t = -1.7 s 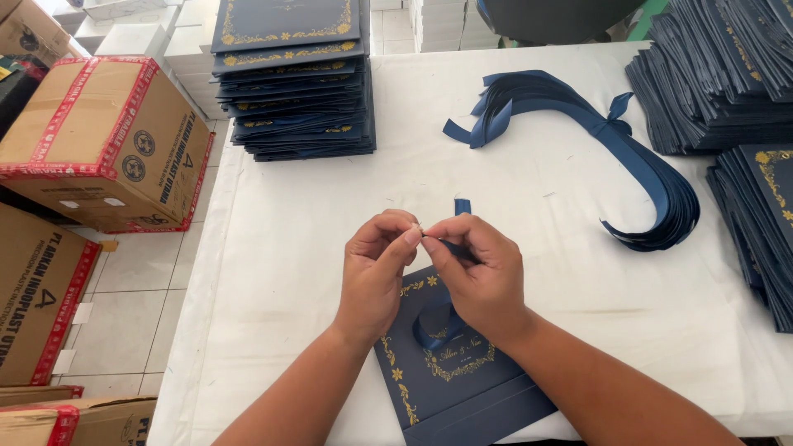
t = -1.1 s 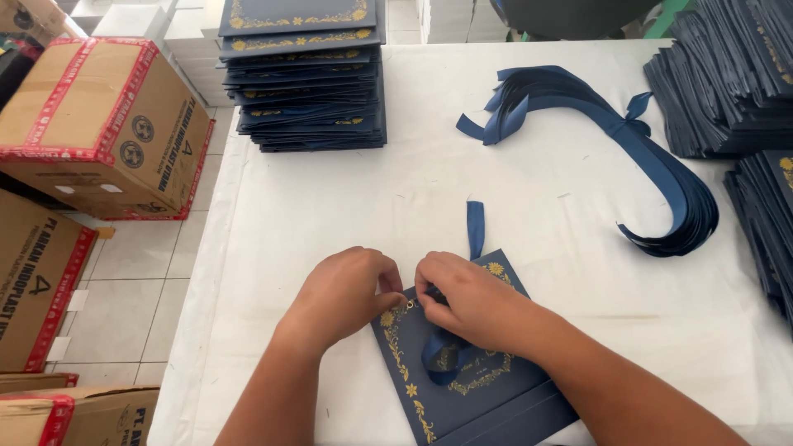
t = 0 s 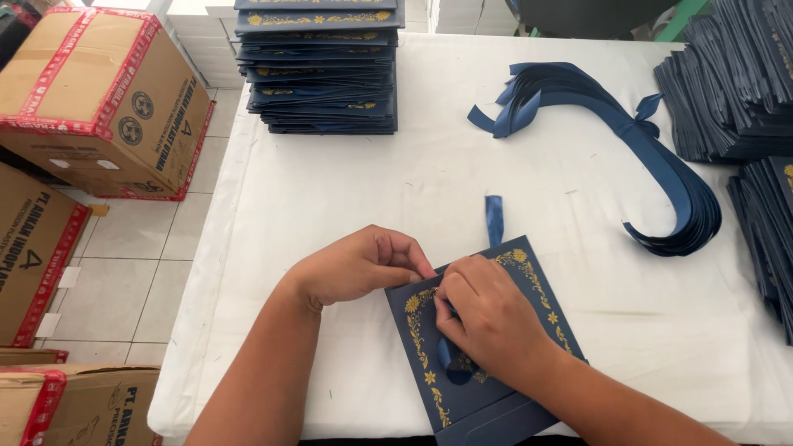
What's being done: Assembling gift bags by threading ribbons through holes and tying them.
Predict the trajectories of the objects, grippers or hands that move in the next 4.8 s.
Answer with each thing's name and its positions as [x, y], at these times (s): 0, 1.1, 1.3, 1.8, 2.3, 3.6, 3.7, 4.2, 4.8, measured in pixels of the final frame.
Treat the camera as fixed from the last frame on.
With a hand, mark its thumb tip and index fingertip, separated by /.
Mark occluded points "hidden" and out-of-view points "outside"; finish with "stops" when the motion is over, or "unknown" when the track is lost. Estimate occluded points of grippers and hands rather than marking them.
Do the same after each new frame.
navy gift bag with gold floral print: [486, 344] [493, 353] [492, 350] [489, 351] [466, 368] [473, 355] [470, 348] stops
blue satin ribbon: [456, 353] [482, 341] [453, 318] [461, 334] [444, 308] [444, 273] [442, 266] [441, 231] [449, 228]
left hand: [417, 276]/[432, 282] [404, 253]/[409, 232] [359, 204]/[357, 177] [401, 269]/[381, 273] [407, 254]/[382, 267] [425, 144]/[407, 105] [435, 143]/[406, 102] [440, 162]/[440, 153] [449, 162]/[444, 158]
right hand: [444, 290]/[448, 301] [453, 284]/[434, 267] [449, 277]/[426, 256] [477, 235]/[484, 240] [464, 240]/[498, 257] [461, 158]/[468, 123] [453, 165]/[454, 137] [440, 178]/[444, 187] [443, 173]/[443, 171]

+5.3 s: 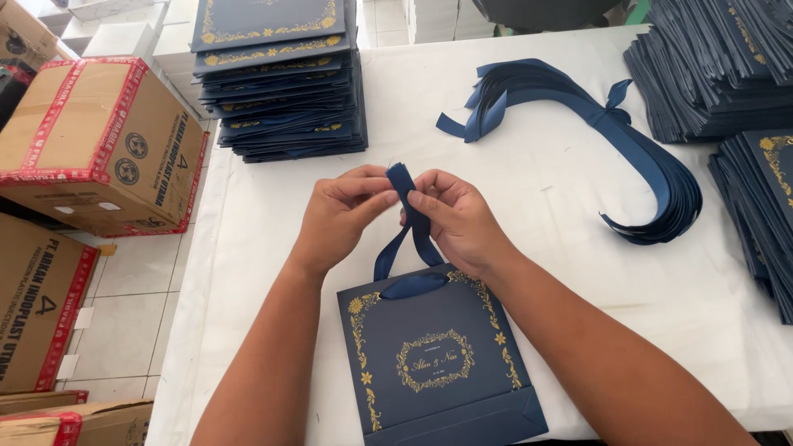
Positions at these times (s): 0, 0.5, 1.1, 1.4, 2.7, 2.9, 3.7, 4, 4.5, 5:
navy gift bag with gold floral print: [439, 361] [439, 361] [439, 361] [439, 361] [439, 361] [439, 361] [436, 343] [436, 337] [438, 292] [432, 309]
blue satin ribbon: [413, 240] [414, 250] [409, 242] [416, 243] [402, 240] [402, 239] [402, 235] [402, 233] [402, 197] [393, 215]
left hand: [404, 196]/[408, 182] [415, 210]/[414, 194] [415, 190]/[408, 182] [411, 190]/[411, 175] [387, 172]/[389, 173] [385, 172]/[387, 173] [359, 165]/[358, 169] [350, 159]/[348, 165] [374, 178]/[371, 181] [385, 211]/[370, 184]
right hand: [410, 191]/[407, 193] [400, 205]/[403, 206] [398, 203]/[410, 193] [412, 192]/[416, 188] [386, 208]/[411, 205] [393, 207]/[408, 206] [410, 215]/[404, 220] [415, 220]/[403, 230] [403, 203]/[408, 198] [393, 222]/[392, 220]

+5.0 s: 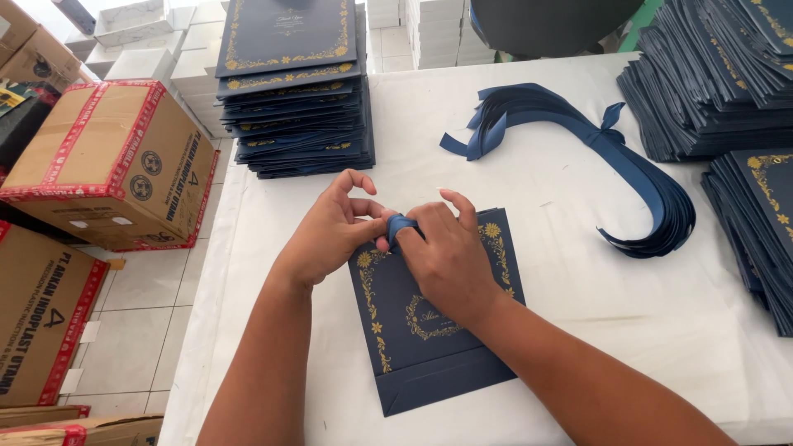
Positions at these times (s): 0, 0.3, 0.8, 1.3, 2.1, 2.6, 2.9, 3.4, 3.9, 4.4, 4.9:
navy gift bag with gold floral print: [437, 316] [439, 316] [440, 318] [440, 314] [443, 315] [442, 318] [441, 321] [449, 318] [448, 319] [447, 325] [444, 331]
blue satin ribbon: [400, 227] [401, 224] [397, 223] [404, 226] [413, 233] [407, 234] [412, 239] [419, 228] [420, 229] [415, 240] [410, 243]
left hand: [393, 222]/[379, 197] [391, 223]/[377, 200] [390, 235]/[386, 177] [400, 219]/[394, 155] [388, 215]/[377, 148] [388, 211]/[365, 164] [398, 216]/[382, 141] [408, 199]/[413, 196] [412, 207]/[415, 202] [403, 224]/[412, 218] [400, 224]/[403, 226]
right hand: [401, 233]/[400, 230] [405, 228]/[402, 230] [404, 223]/[407, 228] [405, 220]/[407, 226] [405, 228]/[409, 219] [408, 222]/[408, 222] [403, 223]/[411, 226] [422, 210]/[428, 207] [421, 210]/[423, 206] [414, 227]/[425, 223] [408, 231]/[418, 219]

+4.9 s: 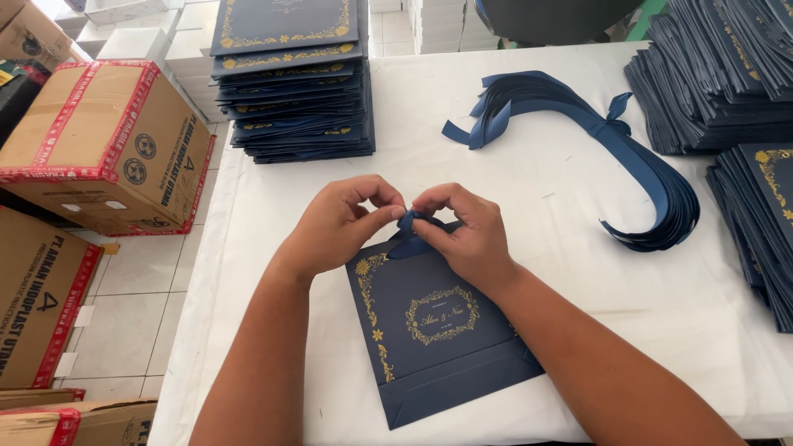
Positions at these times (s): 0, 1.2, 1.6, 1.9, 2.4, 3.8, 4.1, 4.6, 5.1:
navy gift bag with gold floral print: [444, 322] [447, 321] [440, 326] [439, 327] [442, 325] [443, 326] [443, 326] [444, 326] [492, 338]
blue satin ribbon: [410, 232] [424, 227] [422, 225] [421, 228] [427, 240] [427, 241] [427, 238] [428, 241] [516, 255]
left hand: [401, 212]/[404, 214] [428, 201]/[441, 193] [418, 198]/[427, 230] [418, 201]/[422, 237] [427, 200]/[432, 233] [431, 207]/[435, 226] [427, 209]/[429, 231] [437, 210]/[437, 232] [434, 315]/[408, 299]
right hand: [409, 219]/[419, 208] [423, 198]/[432, 195] [430, 183]/[426, 178] [435, 181]/[435, 188] [424, 205]/[430, 207] [438, 209]/[441, 204] [426, 218]/[431, 201] [443, 206]/[445, 206] [590, 207]/[605, 185]

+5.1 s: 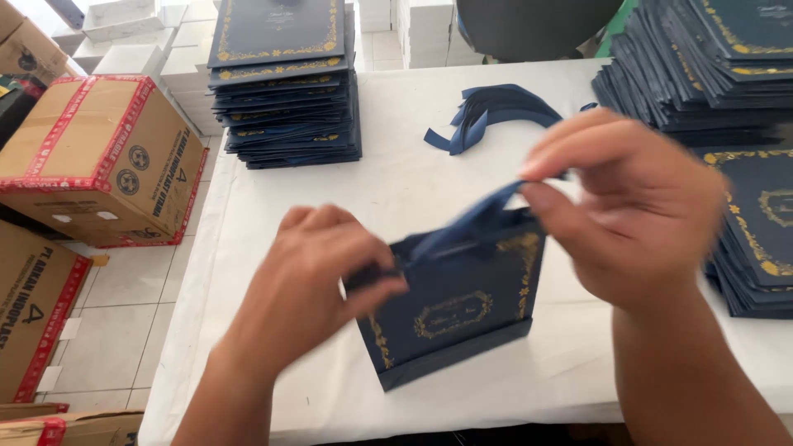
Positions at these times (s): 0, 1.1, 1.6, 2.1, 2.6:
navy gift bag with gold floral print: [452, 304] [495, 331] [453, 197] [370, 103] outside
blue satin ribbon: [468, 227] [485, 331] [349, 164] [291, 86] hidden
left hand: [406, 292]/[382, 277] [444, 381]/[444, 381] [338, 210]/[322, 187] [332, 191]/[340, 167] [366, 216]/[346, 171]
right hand: [525, 183]/[536, 165] [516, 409]/[528, 342] [562, 320]/[507, 249] [433, 151]/[451, 116] [369, 22]/[395, 11]

